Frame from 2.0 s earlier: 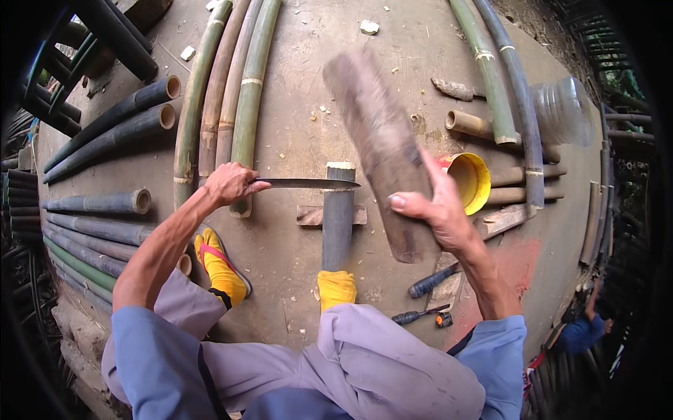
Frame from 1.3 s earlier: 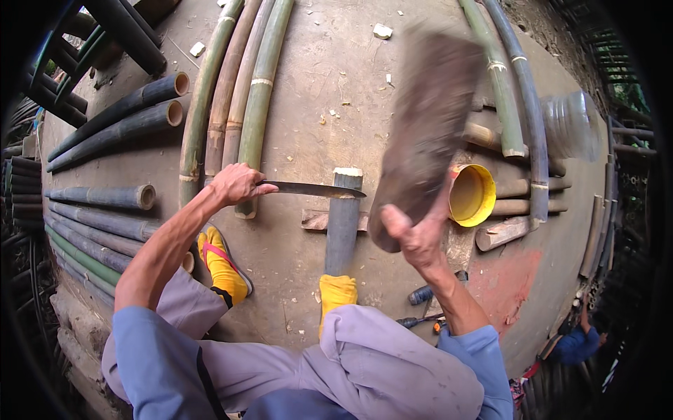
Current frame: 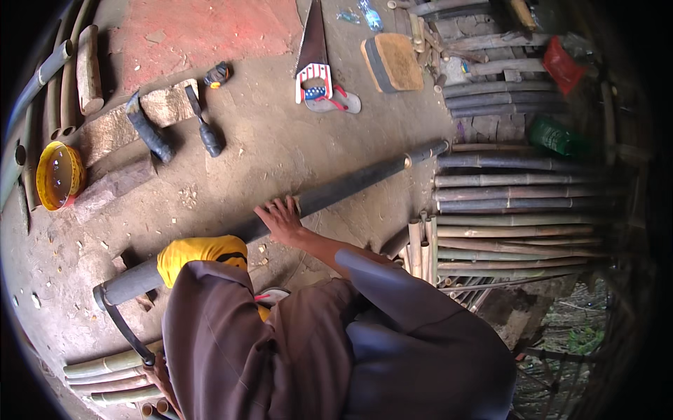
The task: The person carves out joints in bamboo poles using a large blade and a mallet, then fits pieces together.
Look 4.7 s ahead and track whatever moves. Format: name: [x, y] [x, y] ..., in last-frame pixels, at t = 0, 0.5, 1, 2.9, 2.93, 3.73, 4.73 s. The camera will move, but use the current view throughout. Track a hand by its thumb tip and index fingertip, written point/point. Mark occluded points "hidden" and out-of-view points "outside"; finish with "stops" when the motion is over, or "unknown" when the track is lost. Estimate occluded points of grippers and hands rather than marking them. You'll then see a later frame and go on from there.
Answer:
long machete blade: [130, 336] [125, 333] [136, 319] [135, 319] [137, 319] [154, 317] [158, 316]
wooden log mallet: [114, 188] [114, 188] [114, 188] [110, 182] [112, 184] [110, 257] [117, 257]
thick green bamboo pole: [110, 363] [110, 363] [110, 363] [72, 374] [71, 374] [77, 385] [77, 385]
left hand: [153, 352]/[150, 352] [155, 356]/[152, 357] [164, 352]/[158, 353] [156, 345]/[146, 345] [167, 349]/[158, 348] [176, 351]/[167, 355] [177, 352]/[169, 353]
right hand: [272, 231]/[257, 207] [269, 229]/[255, 205] [268, 208]/[257, 187] [135, 180]/[115, 153] [135, 181]/[117, 154] [143, 246]/[113, 223] [151, 243]/[118, 224]

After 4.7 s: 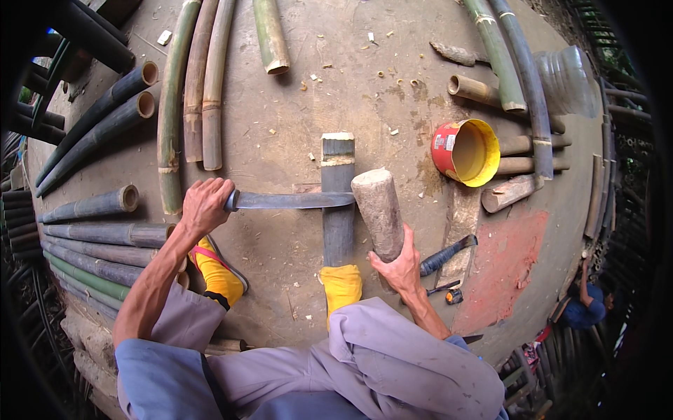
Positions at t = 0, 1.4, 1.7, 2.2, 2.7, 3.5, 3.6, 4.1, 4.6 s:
long machete blade: [278, 201] [282, 186] [299, 256] [276, 157] [277, 160] [277, 162] [274, 163] [280, 160] [280, 160]
wooden log mallet: [381, 217] [338, 233] [420, 202] [386, 194] [387, 197] [392, 176] [417, 125] [479, 68] [404, 99]
left hand: [224, 200]/[226, 191] [228, 188]/[232, 177] [244, 273]/[247, 249] [227, 171]/[224, 161] [227, 172]/[225, 161] [226, 174]/[225, 165] [225, 176]/[223, 167] [228, 173]/[228, 162] [230, 172]/[228, 163]
right hand: [373, 254]/[401, 220] [378, 246]/[364, 201] [402, 250]/[439, 200] [381, 221]/[412, 165] [382, 224]/[411, 168] [390, 219]/[425, 147] [392, 199]/[466, 110] [368, 126]/[440, 71] [362, 159]/[415, 80]

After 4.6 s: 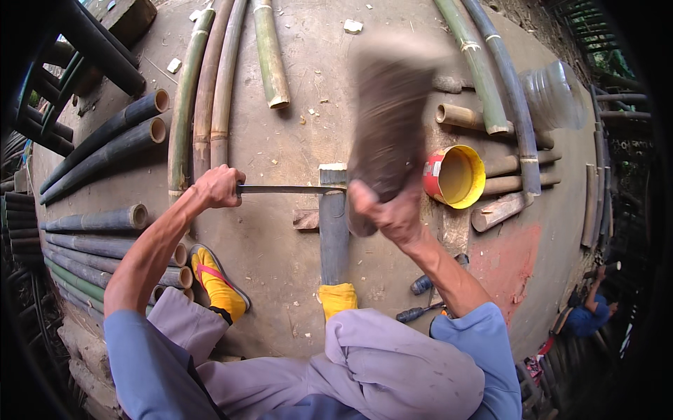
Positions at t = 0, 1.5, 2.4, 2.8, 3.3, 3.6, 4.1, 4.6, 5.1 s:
long machete blade: [280, 189] [284, 225] [280, 217] [282, 217] [279, 199] [288, 190] [283, 198] [283, 204] [454, 249]
wooden log mallet: [389, 131] [386, 250] [337, 267] [348, 311] [364, 191] [413, 191] [387, 225] [359, 240] [371, 258]
left hand: [234, 199]/[232, 190] [235, 223]/[235, 214] [229, 217]/[231, 205] [231, 216]/[232, 205] [237, 211]/[236, 203] [244, 213]/[244, 199] [238, 208]/[236, 199] [242, 214]/[244, 206] [395, 274]/[394, 236]
right hand: [348, 189]/[392, 119] [374, 267]/[398, 243] [360, 290]/[352, 245] [365, 307]/[342, 285] [364, 225]/[384, 178] [403, 216]/[439, 164] [386, 247]/[405, 191] [356, 271]/[383, 229] [394, 267]/[401, 268]

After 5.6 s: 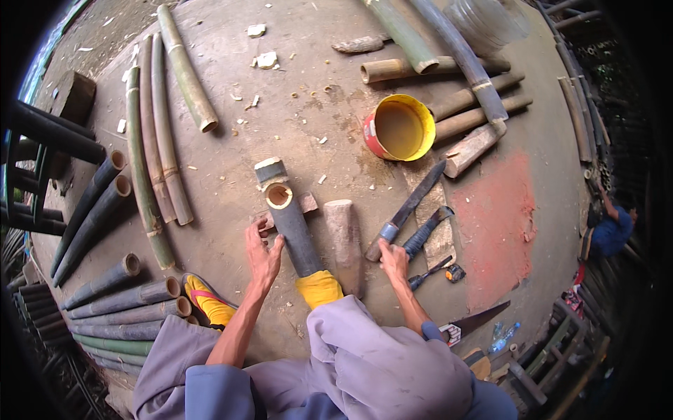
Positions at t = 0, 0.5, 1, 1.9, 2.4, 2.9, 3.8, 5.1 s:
short carving knife with dark wrapped handle: [425, 232] [421, 233] [432, 233] [305, 228] [265, 170] [261, 203] [261, 166] [250, 136]
left hand: [281, 240]/[267, 221] [291, 224]/[266, 207] [295, 218]/[272, 200] [322, 225]/[335, 222] [311, 199]/[331, 192] [297, 221]/[303, 231] [308, 195]/[324, 189] [290, 188]/[301, 185]
right hand: [379, 244]/[384, 254] [404, 241]/[429, 238] [412, 234]/[434, 234] [356, 252]/[342, 215] [351, 199]/[316, 198] [299, 254]/[294, 223] [332, 199]/[321, 194] [307, 189]/[296, 180]

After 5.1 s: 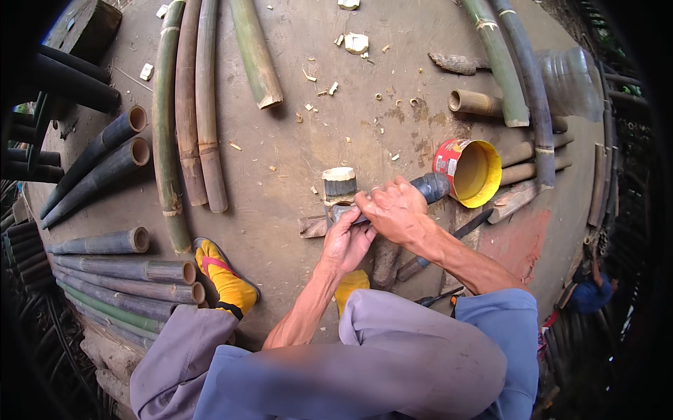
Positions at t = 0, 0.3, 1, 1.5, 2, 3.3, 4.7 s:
short carving knife with dark wrapped handle: [394, 199] [388, 221] [364, 252] [280, 222] [289, 203] [329, 284] [290, 214]
left hand: [357, 206]/[368, 205] [364, 211]/[375, 212] [343, 281]/[334, 260] [265, 234]/[260, 219] [267, 203]/[268, 193] [330, 296]/[320, 282] [263, 226]/[263, 213]
right hand: [373, 211]/[364, 197] [379, 229]/[377, 216] [350, 274]/[334, 259] [292, 228]/[281, 210] [296, 216]/[293, 186] [333, 282]/[328, 279] [303, 229]/[290, 204]

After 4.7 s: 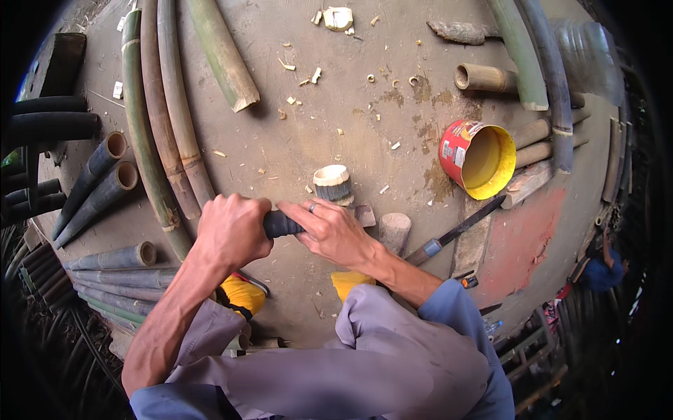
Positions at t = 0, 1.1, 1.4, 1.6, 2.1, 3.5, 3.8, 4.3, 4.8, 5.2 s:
short carving knife with dark wrapped handle: [284, 223] [273, 242] [286, 226] [280, 228] [296, 248] [382, 208] [391, 234] [399, 205] [386, 245] [370, 249]
left hand: [257, 238]/[255, 223] [259, 256]/[256, 240] [270, 239]/[271, 224] [259, 241]/[258, 226] [307, 290]/[293, 269] [357, 207]/[373, 198] [380, 213]/[389, 221] [364, 212]/[381, 200] [375, 234]/[384, 240] [367, 233]/[371, 238]
right hand: [299, 237]/[281, 214] [292, 240]/[282, 226] [305, 228]/[295, 214] [297, 231]/[288, 216] [345, 285]/[356, 236] [394, 210]/[391, 197] [399, 247]/[399, 229] [397, 205]/[396, 195] [391, 256]/[392, 241] [374, 262]/[379, 243]

